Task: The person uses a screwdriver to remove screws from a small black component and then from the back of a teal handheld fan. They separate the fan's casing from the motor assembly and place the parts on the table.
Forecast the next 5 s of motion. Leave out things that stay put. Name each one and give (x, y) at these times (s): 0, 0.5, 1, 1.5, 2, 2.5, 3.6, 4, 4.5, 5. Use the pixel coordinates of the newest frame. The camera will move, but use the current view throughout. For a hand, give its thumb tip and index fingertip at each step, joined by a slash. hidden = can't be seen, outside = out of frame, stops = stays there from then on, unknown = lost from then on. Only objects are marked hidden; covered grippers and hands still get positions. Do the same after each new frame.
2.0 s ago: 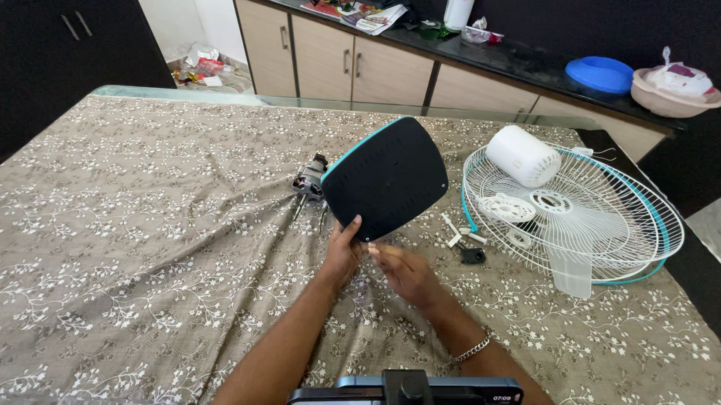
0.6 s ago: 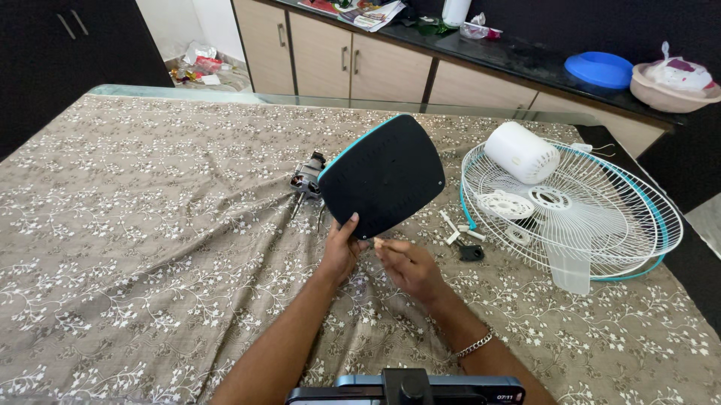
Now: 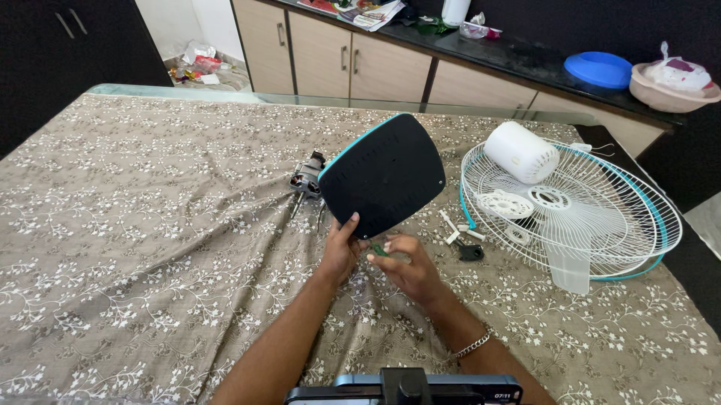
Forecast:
teal fan base with black bottom plate: (383, 175) (381, 176) (382, 175) (381, 175) (382, 176) (382, 176) (383, 176) (387, 181) (394, 186) (395, 187)
green-handled screwdriver: (379, 250) (375, 248) (373, 245) (373, 245) (375, 248) (378, 245) (374, 244) (394, 241) (382, 247) (380, 246)
left hand: (355, 215)/(356, 204) (354, 214)/(355, 205) (354, 213)/(355, 202) (354, 214)/(356, 203) (354, 214)/(356, 202) (354, 214)/(356, 204) (356, 214)/(355, 203) (361, 218)/(358, 206) (369, 221)/(361, 215) (368, 221)/(362, 214)
right hand: (373, 265)/(372, 256) (374, 263)/(370, 254) (374, 259)/(372, 250) (378, 263)/(375, 255) (370, 267)/(372, 255) (377, 259)/(379, 251) (374, 259)/(372, 249) (380, 243)/(386, 236) (371, 244)/(380, 246) (371, 252)/(377, 241)

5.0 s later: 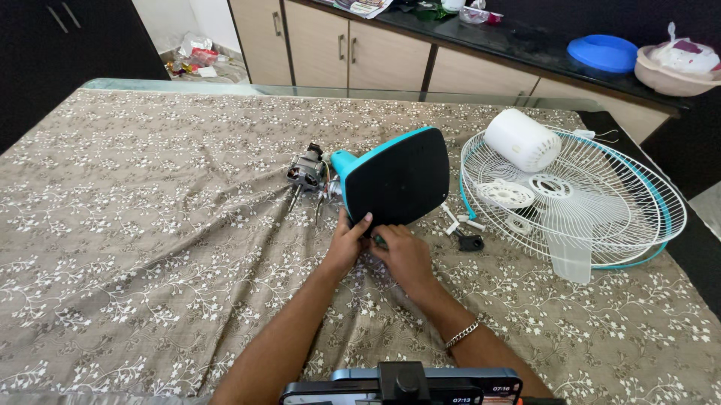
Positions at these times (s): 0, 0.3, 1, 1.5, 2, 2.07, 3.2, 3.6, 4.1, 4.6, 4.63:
teal fan base with black bottom plate: (394, 180) (393, 180) (377, 196) (373, 199) (376, 184) (376, 175) (354, 179) stops
green-handled screwdriver: (380, 240) (395, 235) (447, 232) (447, 218) (426, 221) (426, 220) (445, 208) (441, 217) stops
left hand: (367, 215)/(361, 208) (363, 211)/(358, 203) (332, 202)/(329, 195) (323, 200)/(309, 196) (338, 201)/(330, 202) (356, 209)/(346, 205) (391, 214)/(385, 208) stops
right hand: (371, 247)/(376, 235) (383, 244)/(388, 231) (443, 249)/(442, 240) (428, 226)/(434, 215) (411, 218)/(417, 225) (412, 215)/(413, 218) (437, 209)/(434, 203) (432, 218)/(437, 210) (436, 214)/(445, 212) (429, 216)/(434, 216) (429, 216)/(434, 216)

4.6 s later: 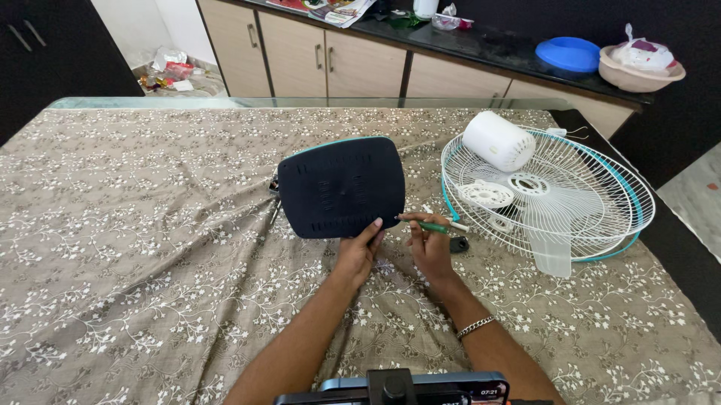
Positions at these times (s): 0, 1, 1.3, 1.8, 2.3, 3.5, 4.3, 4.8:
green-handled screwdriver: (428, 225) (414, 226) (412, 223) (418, 224) (414, 224) (431, 213) stops
right hand: (412, 221)/(417, 221) (395, 235)/(401, 224) (410, 227)/(408, 220) (400, 238)/(409, 226) (408, 227)/(412, 216) (435, 210)/(439, 201) (431, 214)/(435, 206) (428, 216)/(432, 208)

